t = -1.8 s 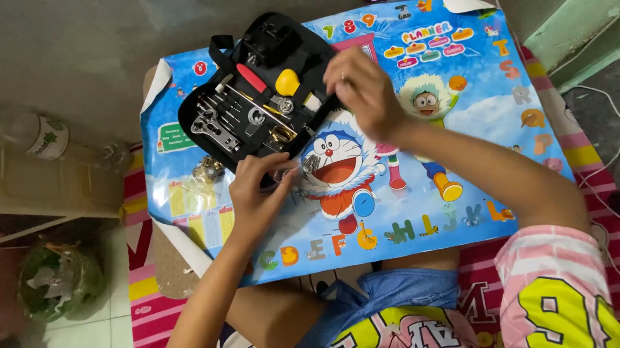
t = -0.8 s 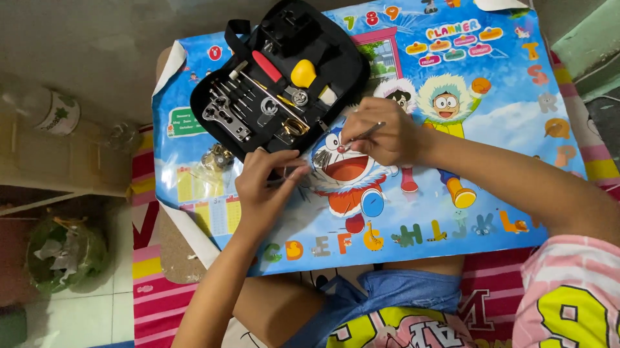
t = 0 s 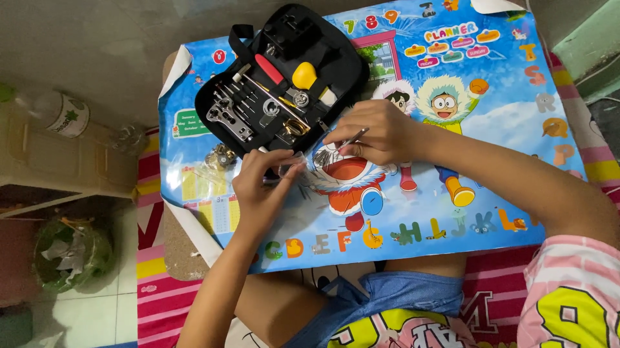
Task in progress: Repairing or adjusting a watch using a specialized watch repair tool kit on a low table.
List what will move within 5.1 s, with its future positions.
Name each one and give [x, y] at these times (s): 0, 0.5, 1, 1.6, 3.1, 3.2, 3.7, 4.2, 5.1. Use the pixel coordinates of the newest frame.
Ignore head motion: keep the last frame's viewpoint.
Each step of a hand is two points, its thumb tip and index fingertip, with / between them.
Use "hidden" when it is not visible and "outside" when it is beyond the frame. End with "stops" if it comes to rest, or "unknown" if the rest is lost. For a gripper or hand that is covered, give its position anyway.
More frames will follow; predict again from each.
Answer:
metal tweezers: [351, 141] [356, 132] [384, 153] [397, 133] [411, 154] [408, 152] [408, 159] [404, 166] [341, 147]
left hand: [301, 163]/[293, 151] [302, 165]/[296, 154] [306, 167]/[300, 156] [303, 168]/[295, 158] [307, 166]/[301, 157] [305, 166]/[301, 157] [302, 168]/[297, 157] [302, 172]/[298, 160] [306, 175]/[301, 161]
right hand: [340, 155]/[327, 143] [341, 145]/[332, 141] [371, 171]/[366, 172] [387, 152]/[379, 149] [389, 153]/[392, 146] [391, 151]/[402, 154] [384, 156]/[407, 166] [384, 161]/[404, 172] [305, 147]/[341, 172]

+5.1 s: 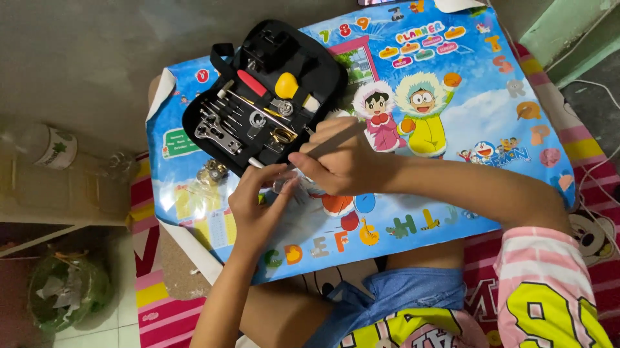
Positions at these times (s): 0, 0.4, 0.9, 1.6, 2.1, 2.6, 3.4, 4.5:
metal tweezers: [325, 148] [319, 161] [293, 174] [362, 171] [388, 181] [379, 176] [300, 176] [316, 156]
right hand: [290, 150]/[327, 172] [293, 163]/[328, 176] [283, 174]/[312, 176] [328, 183]/[350, 179] [367, 195]/[390, 192] [365, 187]/[379, 192] [294, 169]/[322, 171] [302, 160]/[313, 161]

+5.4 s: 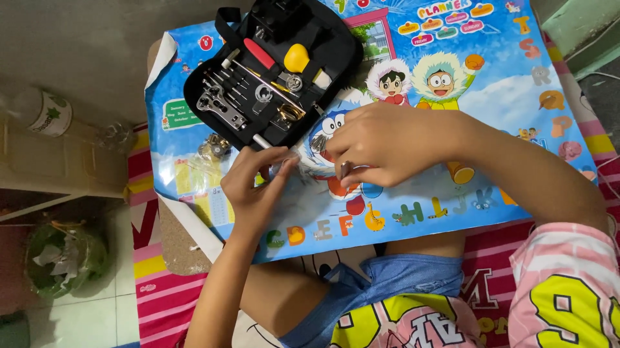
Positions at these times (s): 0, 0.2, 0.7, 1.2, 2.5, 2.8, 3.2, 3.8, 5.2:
metal tweezers: [346, 170] [346, 172] [368, 155] [344, 149] [316, 169] [331, 154] [358, 151] [345, 138] [371, 119]
small clear plastic container: [280, 167] [282, 165] [291, 170] [297, 175] [294, 175] [296, 171] [284, 159] [313, 173] [300, 161]
left hand: [293, 160]/[285, 152] [292, 160]/[281, 145] [303, 168]/[285, 147] [311, 174]/[295, 152] [308, 169]/[306, 159] [306, 167]/[304, 157] [293, 156]/[284, 147] [324, 174]/[316, 151] [308, 164]/[303, 156]
right hand: [345, 185]/[342, 180] [342, 176]/[360, 171] [358, 162]/[361, 162] [333, 158]/[328, 156] [304, 172]/[327, 162] [313, 157]/[349, 152] [343, 163]/[381, 149] [332, 153]/[359, 149] [359, 126]/[362, 146]

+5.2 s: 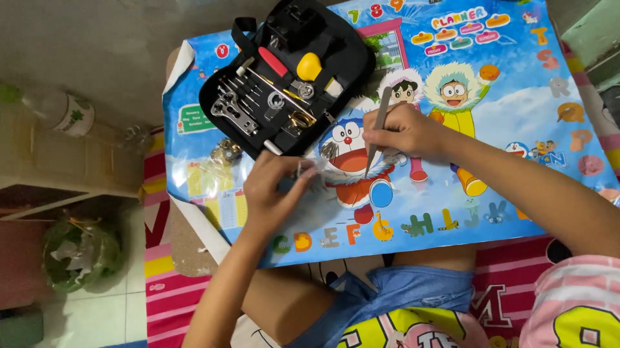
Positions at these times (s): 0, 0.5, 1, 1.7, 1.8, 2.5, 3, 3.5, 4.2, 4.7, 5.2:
metal tweezers: [377, 130] [356, 96] [351, 110] [350, 97] [348, 100] [354, 117] [344, 133] [343, 136] [341, 138] stops
small clear plastic container: [305, 170] [247, 125] [262, 154] [254, 146] [251, 146] [285, 174] [289, 175] stops
left hand: [312, 173]/[308, 165] [251, 120]/[244, 122] [269, 151]/[261, 150] [257, 144]/[253, 143] [254, 142]/[251, 144] [291, 175]/[285, 171] [295, 175]/[292, 172] [295, 174]/[292, 171] [297, 179]/[292, 174] stops
right hand: [364, 137]/[368, 156] [341, 104]/[355, 125] [335, 120]/[344, 137] [336, 99]/[327, 113] [335, 106]/[326, 118] [338, 114]/[331, 134] [327, 138]/[317, 136] [326, 142]/[318, 138] [322, 144]/[317, 142] stops

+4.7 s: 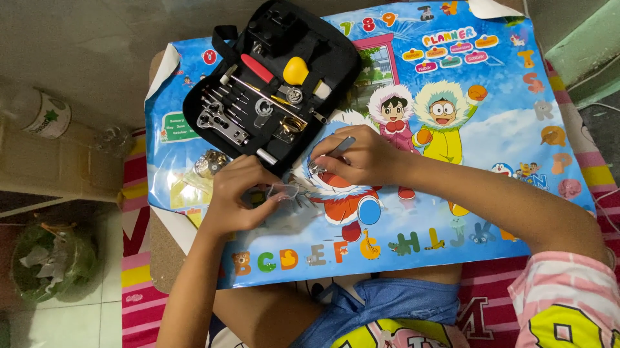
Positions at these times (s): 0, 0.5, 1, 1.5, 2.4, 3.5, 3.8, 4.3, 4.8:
metal tweezers: [334, 154] [332, 156] [333, 158] [334, 160] [332, 161] [333, 172] [332, 174] stops
small clear plastic container: [283, 191] [284, 194] [284, 194] [283, 194] [285, 194] [290, 196] stops
left hand: [289, 191]/[285, 188] [290, 197]/[286, 193] [289, 198]/[287, 192] [287, 200]/[287, 191] [290, 195]/[288, 190] [295, 200]/[292, 194] [296, 203]/[293, 194] stops
right hand: [315, 159]/[309, 156] [312, 161]/[307, 160] [313, 163]/[310, 162] [316, 162]/[313, 163] [315, 164]/[309, 165] [314, 174]/[301, 174] [313, 179]/[301, 178] [312, 185]/[299, 185] [312, 184]/[302, 183]

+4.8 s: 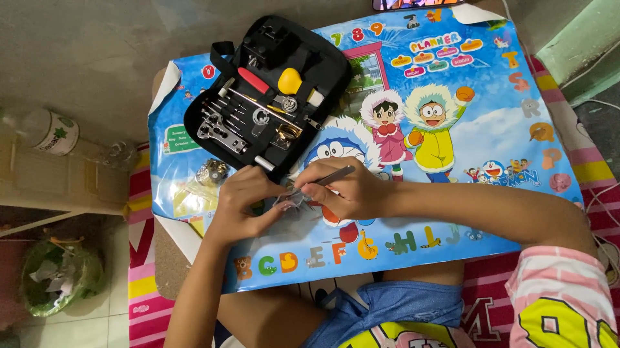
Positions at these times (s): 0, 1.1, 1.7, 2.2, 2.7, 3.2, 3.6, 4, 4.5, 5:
metal tweezers: [323, 181] [320, 173] [324, 168] [327, 168] [333, 163] [336, 158] [319, 171] [320, 165] [326, 162] [318, 177]
small clear plastic container: [288, 201] [285, 203] [278, 198] [281, 196] [280, 195] [278, 193] [279, 195] [281, 199] [284, 199] [286, 198]
left hand: [290, 202]/[292, 195] [289, 201]/[289, 198] [287, 197]/[285, 193] [287, 195]/[287, 191] [284, 194]/[285, 190] [281, 190]/[282, 187] [287, 195]/[285, 188] [289, 203]/[289, 190] stops
right hand: [306, 187]/[297, 187] [306, 173]/[301, 179] [313, 166]/[310, 177] [313, 168]/[310, 178] [316, 163]/[312, 175] [310, 159]/[317, 165] [306, 180]/[309, 177] [307, 174]/[313, 172] [311, 176]/[323, 172] [314, 190]/[345, 185]

